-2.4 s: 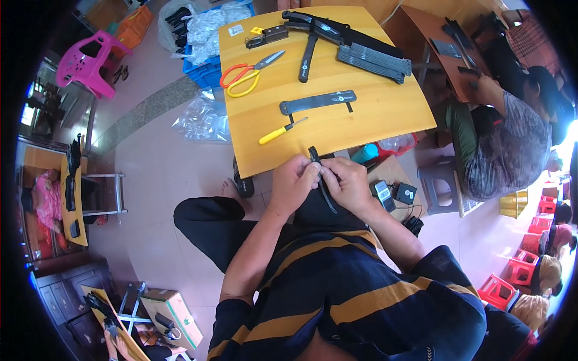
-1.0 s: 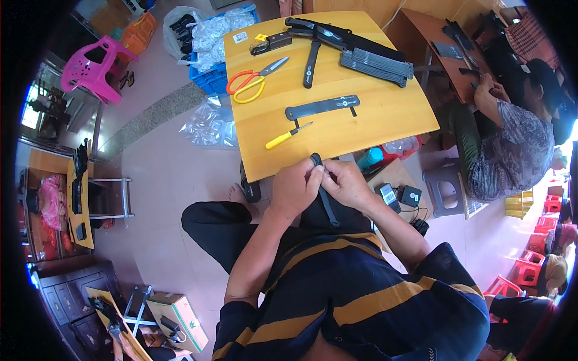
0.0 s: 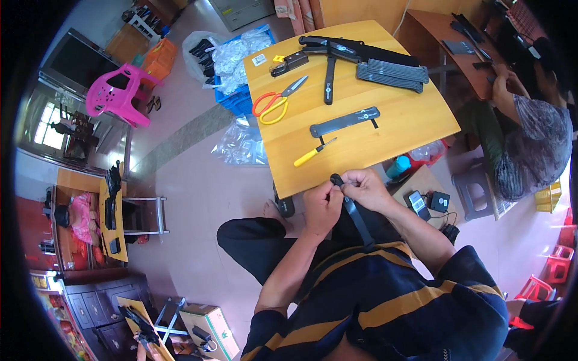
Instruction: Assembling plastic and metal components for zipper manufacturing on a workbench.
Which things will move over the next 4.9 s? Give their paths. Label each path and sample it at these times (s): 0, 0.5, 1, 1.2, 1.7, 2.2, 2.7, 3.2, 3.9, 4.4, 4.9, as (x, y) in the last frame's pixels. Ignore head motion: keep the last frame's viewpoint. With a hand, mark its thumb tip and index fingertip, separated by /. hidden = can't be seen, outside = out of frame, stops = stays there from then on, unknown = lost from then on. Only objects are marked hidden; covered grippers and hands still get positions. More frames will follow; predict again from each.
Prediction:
black hook-and-loop strap with logo: (353, 211) (349, 209) (350, 213) (347, 212) (350, 210) (303, 169) (252, 176) (276, 174) (353, 186) (380, 181) (382, 171)
black hook-and-loop strap with logo: (355, 213) (349, 211) (351, 214) (348, 214) (349, 211) (413, 128) (427, 117) (419, 120) (427, 120) stops
yellow-handled seam ripper: (312, 154) (312, 154) (312, 154) (312, 154) (312, 154) (312, 154) (312, 154) (312, 154) (312, 154) (312, 154) (282, 138)
left hand: (338, 189)/(333, 197) (342, 185)/(338, 189) (340, 187)/(336, 196) (343, 186)/(335, 193) (346, 176)/(345, 187) (253, 177)/(265, 184) (206, 187)/(220, 188) (227, 160)/(243, 171) (354, 190)/(343, 188) (308, 168)/(300, 160) (282, 149)/(274, 147)
right hand: (340, 188)/(338, 189) (343, 175)/(340, 176) (346, 172)/(340, 177) (344, 175)/(344, 179) (349, 170)/(347, 172) (454, 117)/(443, 120) (457, 116)/(450, 119) (420, 122)/(420, 110) (344, 191)/(340, 177) (382, 155)/(382, 150) (388, 148)/(389, 145)

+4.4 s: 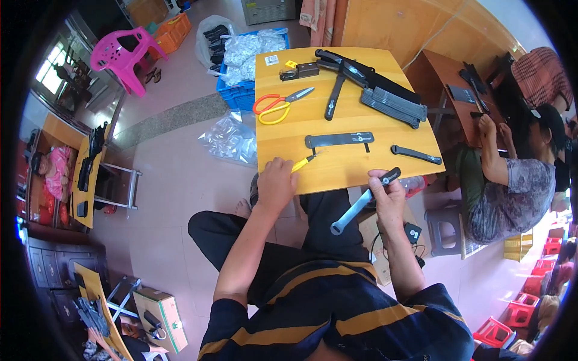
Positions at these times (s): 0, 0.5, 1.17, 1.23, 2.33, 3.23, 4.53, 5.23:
black hook-and-loop strap with logo: (363, 201) (366, 193) (357, 173) (355, 172) (346, 155) (345, 153) stops
yellow-handled seam ripper: (303, 162) (277, 140) (282, 134) stops
left hand: (296, 175)/(290, 165) (274, 151)/(268, 147) (298, 170)/(294, 164) (308, 179)/(310, 176) (307, 159)/(302, 160) (308, 159)/(305, 156) unknown
right hand: (371, 178)/(371, 174) (376, 173)/(378, 170) (370, 155)/(370, 153) (368, 153)/(368, 151) (366, 147)/(363, 147) (367, 149)/(370, 146) stops

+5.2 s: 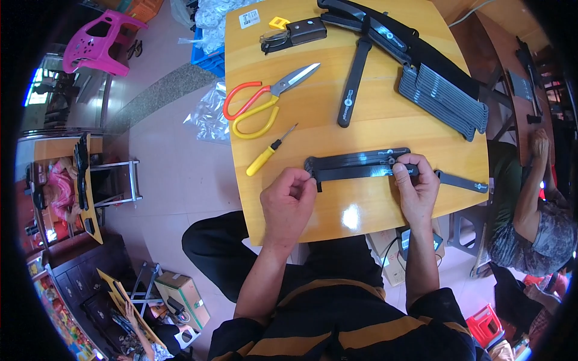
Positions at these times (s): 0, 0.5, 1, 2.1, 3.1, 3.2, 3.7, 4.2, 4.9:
right hand: (395, 165)/(398, 162) (396, 164)/(398, 161) (396, 164)/(398, 161) (394, 163)/(398, 160) (399, 163)/(405, 160) (399, 164)/(407, 160) (407, 162)/(414, 157) (406, 165)/(414, 163) (407, 165)/(413, 170)

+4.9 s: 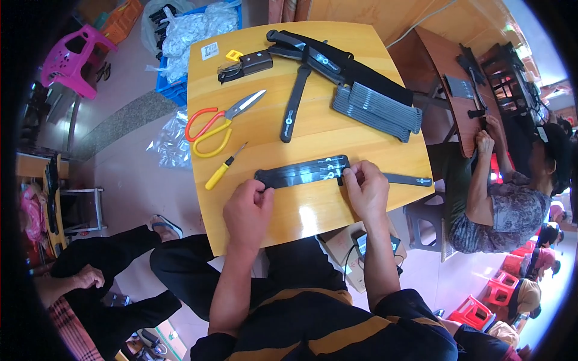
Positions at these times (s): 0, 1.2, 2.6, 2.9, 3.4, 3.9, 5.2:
left hand: (270, 192)/(262, 193) (346, 169)/(341, 169) (303, 194)/(300, 191) (285, 205)/(276, 193) (270, 190)/(265, 183) (290, 188)/(284, 177) (289, 198)/(288, 185)
right hand: (348, 171)/(354, 175) (346, 158)/(350, 161) (313, 193)/(315, 176) (302, 182)/(311, 177) (302, 182)/(309, 179) (288, 196)/(291, 184) (301, 187)/(301, 173)

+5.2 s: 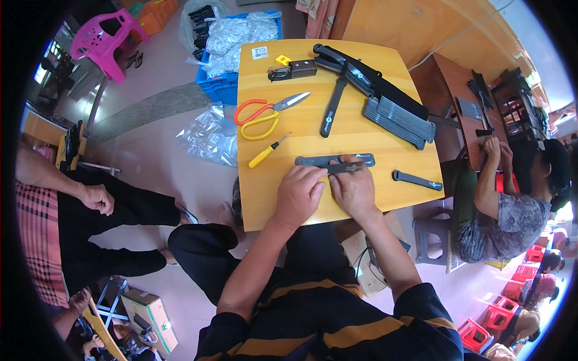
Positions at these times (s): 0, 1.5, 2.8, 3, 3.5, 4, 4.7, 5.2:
black hook-and-loop strap with logo: (334, 169) (331, 169) (346, 167) (339, 168) (331, 167) (336, 167) stops
left hand: (322, 185)/(324, 172) (305, 177)/(304, 167) (314, 186)/(318, 168) (314, 185)/(318, 167) (311, 184)/(316, 166) (329, 197)/(323, 162) (315, 201)/(297, 164) (315, 205)/(299, 168)
right hand: (333, 178)/(335, 165) (339, 168)/(344, 168) (378, 159)/(387, 152) (346, 171)/(352, 159) (315, 191)/(335, 159) (332, 186)/(356, 157) (336, 186)/(364, 157) (340, 190)/(370, 160)

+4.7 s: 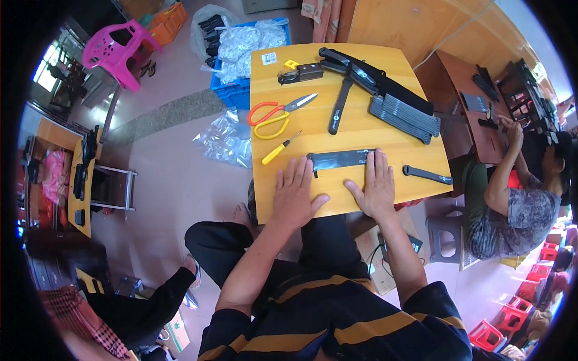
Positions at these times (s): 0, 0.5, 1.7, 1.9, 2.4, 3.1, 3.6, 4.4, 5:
black hook-and-loop strap with logo: (428, 175) (428, 175) (405, 198) (384, 201) (366, 200) (362, 187) (346, 187) (321, 194) (319, 217)
left hand: (326, 197)/(307, 161) (325, 201)/(309, 165) (290, 161)/(280, 141) (320, 196)/(314, 177) (335, 228)/(340, 221) (329, 231)/(326, 221) (326, 228)/(328, 229) (329, 228)/(326, 227) (323, 228)/(322, 235)
right hand: (345, 182)/(372, 153) (349, 186)/(378, 156) (402, 176)/(402, 174) (397, 173)/(392, 173) (391, 174)/(381, 170) (342, 214)/(337, 203) (337, 212)/(331, 205) (333, 235)/(339, 230) (361, 220)/(360, 216)

